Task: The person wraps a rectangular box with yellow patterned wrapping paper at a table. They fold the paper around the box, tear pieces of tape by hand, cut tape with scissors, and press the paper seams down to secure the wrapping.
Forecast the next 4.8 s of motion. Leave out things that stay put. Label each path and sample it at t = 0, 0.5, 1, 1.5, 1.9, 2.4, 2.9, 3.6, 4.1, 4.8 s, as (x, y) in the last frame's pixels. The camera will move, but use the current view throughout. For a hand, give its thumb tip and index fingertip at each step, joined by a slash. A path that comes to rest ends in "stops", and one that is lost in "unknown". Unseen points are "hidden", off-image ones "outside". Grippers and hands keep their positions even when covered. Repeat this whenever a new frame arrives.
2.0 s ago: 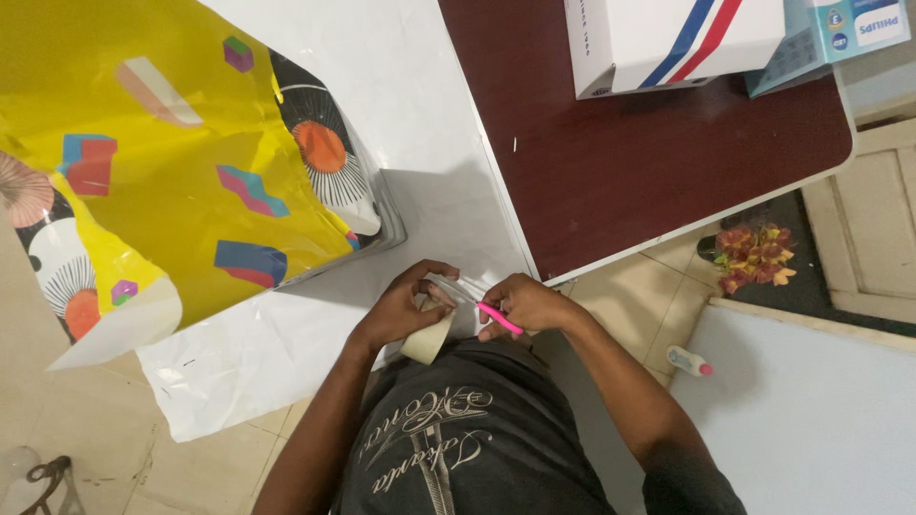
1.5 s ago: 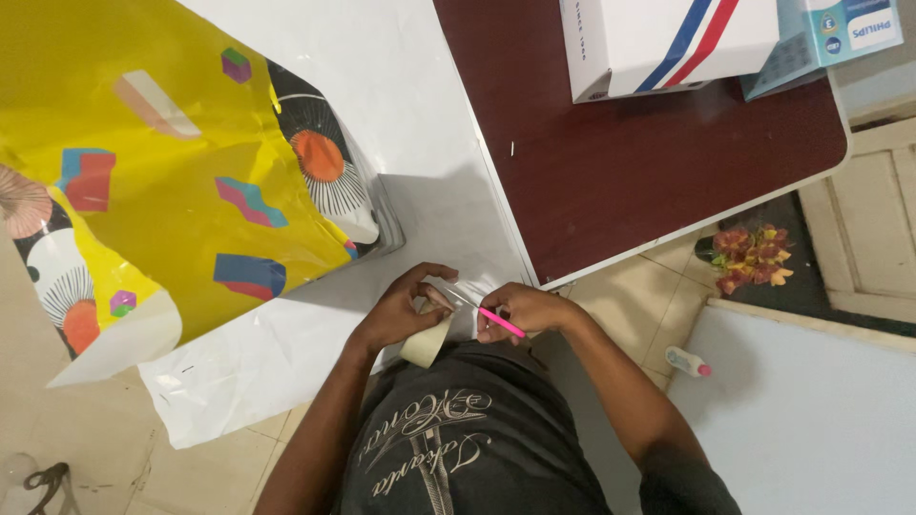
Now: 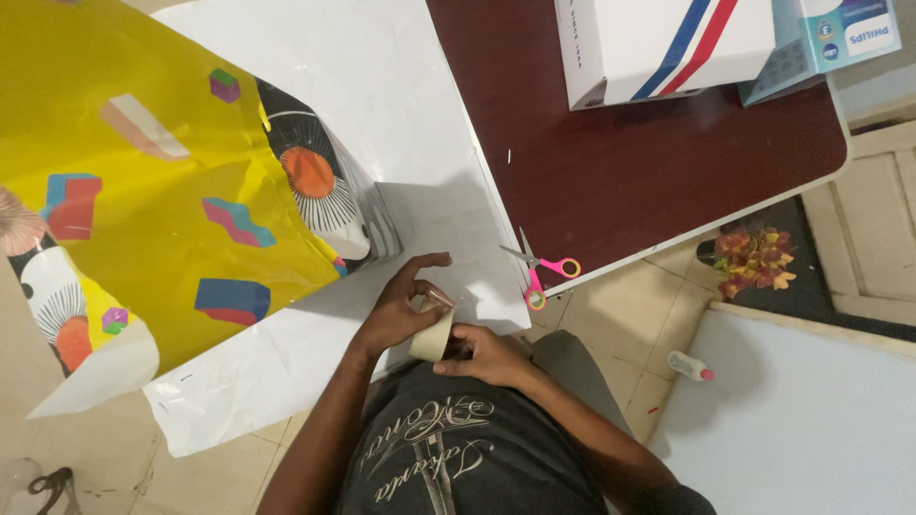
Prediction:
roll of clear tape: (432, 332) (479, 294) (490, 286) (468, 307) stops
small strip of clear tape: (439, 296) (430, 316) (419, 338) (406, 364) (356, 394) (343, 397) (397, 342) (391, 327) (277, 294) (260, 287)
left hand: (446, 310)/(449, 254) (451, 313)/(415, 234) (426, 358)/(400, 287) (396, 451)/(386, 361) (344, 494)/(343, 395) outside/(322, 406) (248, 398)/(212, 378) (266, 289)/(223, 236) (260, 287)/(224, 244) (271, 292)/(183, 247)
right hand: (431, 366)/(423, 343) (477, 330)/(487, 320) (482, 322)/(484, 311) (416, 374)/(398, 334) (387, 391)/(376, 385) (384, 382)/(379, 385) (424, 348)/(417, 342) (420, 339)/(413, 328) (297, 305)/(293, 304) (278, 297)/(265, 291)

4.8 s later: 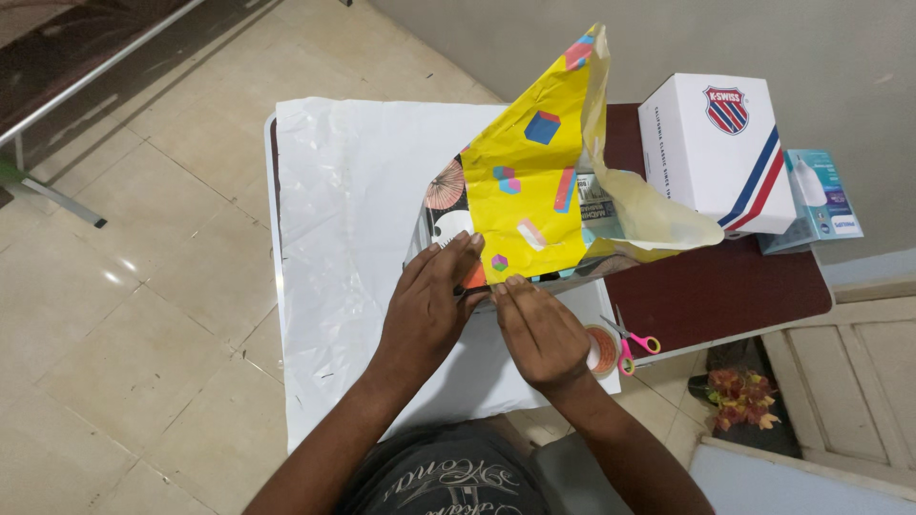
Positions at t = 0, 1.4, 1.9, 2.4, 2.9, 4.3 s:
left hand: (485, 295)/(465, 241) (471, 295)/(493, 257) (468, 294)/(491, 259) (468, 297)/(493, 260) (486, 286)/(493, 254) (476, 295)/(484, 229)
right hand: (499, 297)/(504, 286) (492, 300)/(493, 291) (490, 300)/(490, 294) (484, 299)/(488, 286) (486, 303)/(491, 299) (502, 325)/(512, 314)

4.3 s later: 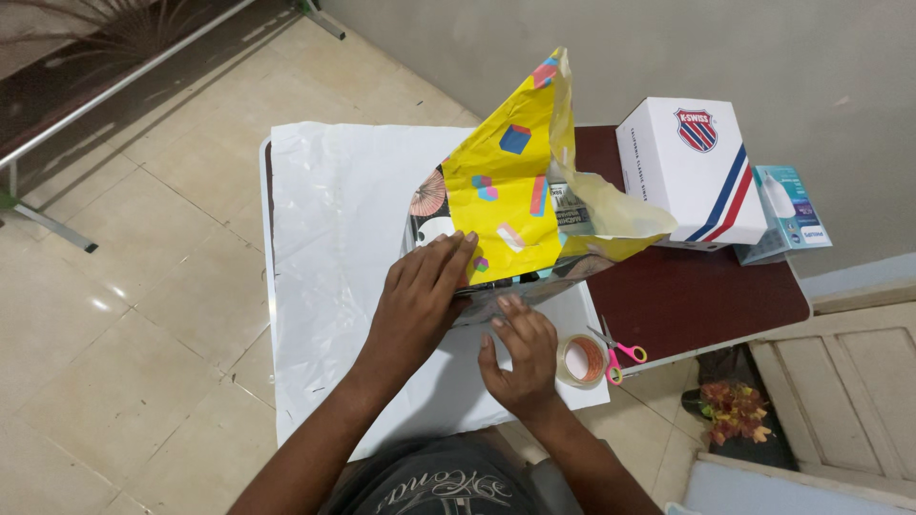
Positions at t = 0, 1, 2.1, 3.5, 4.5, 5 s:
roll of clear tape: (581, 360) (574, 355) (463, 420) (453, 422) (444, 416) (445, 416)
left hand: (464, 304)/(470, 239) (410, 409)/(394, 388) (462, 461)/(447, 444) (455, 452)/(441, 438) (466, 416)/(471, 389) (471, 412)/(478, 381)
right hand: (490, 334)/(499, 321) (546, 360)/(561, 358) (479, 432)/(484, 384) (468, 414)/(463, 387) (450, 390)/(461, 352) (449, 389)/(457, 353)

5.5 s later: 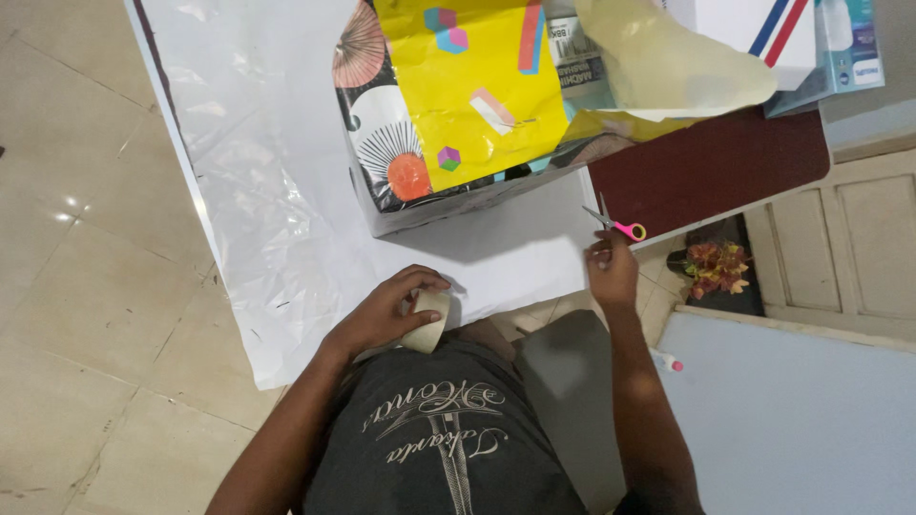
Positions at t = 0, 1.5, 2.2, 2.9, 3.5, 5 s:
pink-handled scissors: (613, 226) (532, 324) (485, 325) (484, 322) (486, 323) (479, 319)
right hand: (578, 237)/(589, 211) (512, 355)/(508, 313) (468, 366)/(460, 333) (463, 364)/(462, 331) (465, 363)/(460, 329) (454, 358)/(450, 325)

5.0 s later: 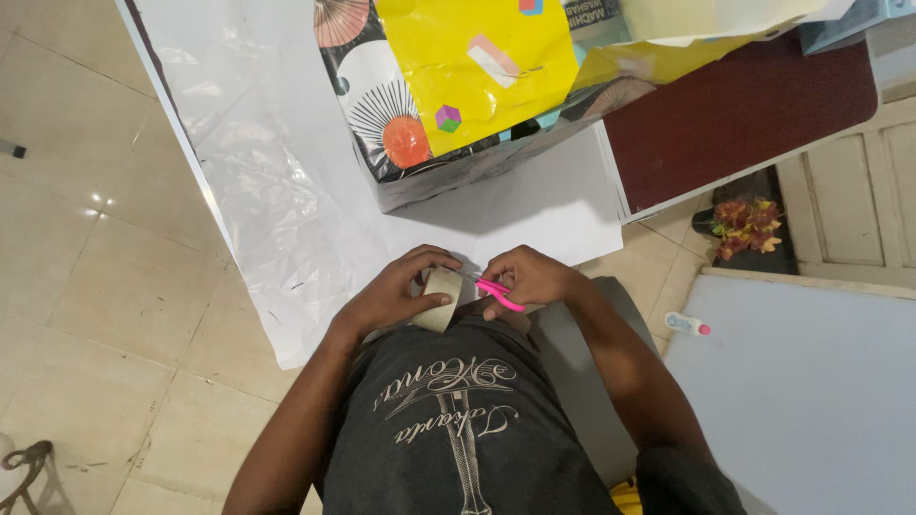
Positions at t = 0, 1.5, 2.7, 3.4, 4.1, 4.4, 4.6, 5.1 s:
pink-handled scissors: (491, 289) (615, 194) (620, 209) stops
roll of clear tape: (438, 299) (435, 301) (572, 208) (580, 190) stops
small strip of clear tape: hidden (453, 253) hidden hidden (483, 277) (501, 275) (540, 229) (570, 186)
left hand: (462, 302)/(473, 258) (462, 286)/(458, 234) (432, 275)/(405, 229) (454, 320)/(453, 272) (453, 318)/(470, 285) (450, 318)/(475, 296) (462, 291)/(465, 265) (463, 153)/(493, 67)
right hand: (469, 329)/(464, 297) (584, 209)/(626, 174) (546, 219)/(564, 219) (513, 236)/(512, 217) (499, 272)/(491, 279) (529, 259)/(519, 267) (573, 233)/(566, 227) (597, 201)/(600, 190)

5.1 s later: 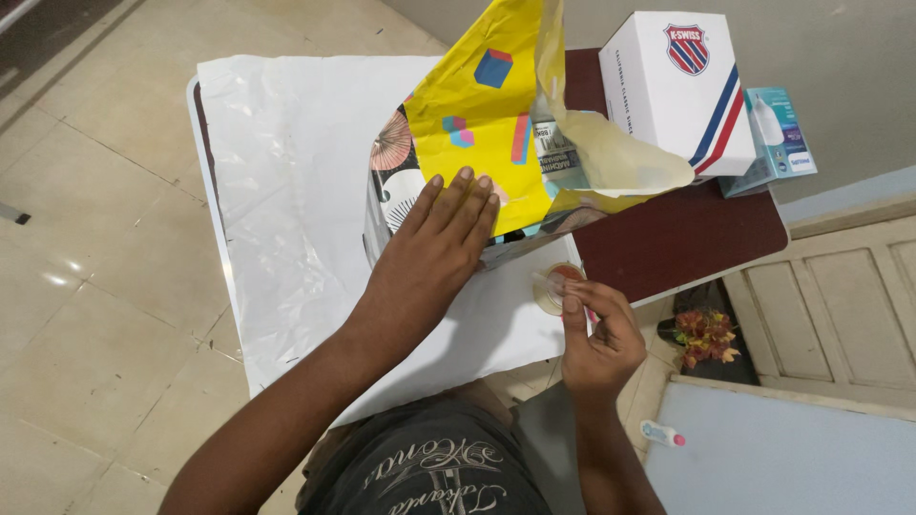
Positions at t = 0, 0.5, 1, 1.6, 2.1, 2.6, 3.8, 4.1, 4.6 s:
small strip of clear tape: (548, 283) (551, 255) (526, 234) hidden hidden hidden hidden hidden hidden
left hand: (462, 250)/(491, 189) (460, 255)/(492, 204) (465, 255)/(490, 209) (465, 249)/(481, 209) (472, 250)/(497, 210) (468, 255)/(501, 220) (474, 248)/(488, 204) (473, 251)/(490, 187) (481, 268)/(491, 192)
right hand: (571, 297)/(573, 289) (561, 271)/(568, 266) (523, 243)/(527, 241) (510, 252)/(514, 244) (510, 251)/(511, 245) (510, 256)/(505, 253) (506, 245)/(499, 226) (506, 252)/(497, 233) (492, 261)/(490, 238)

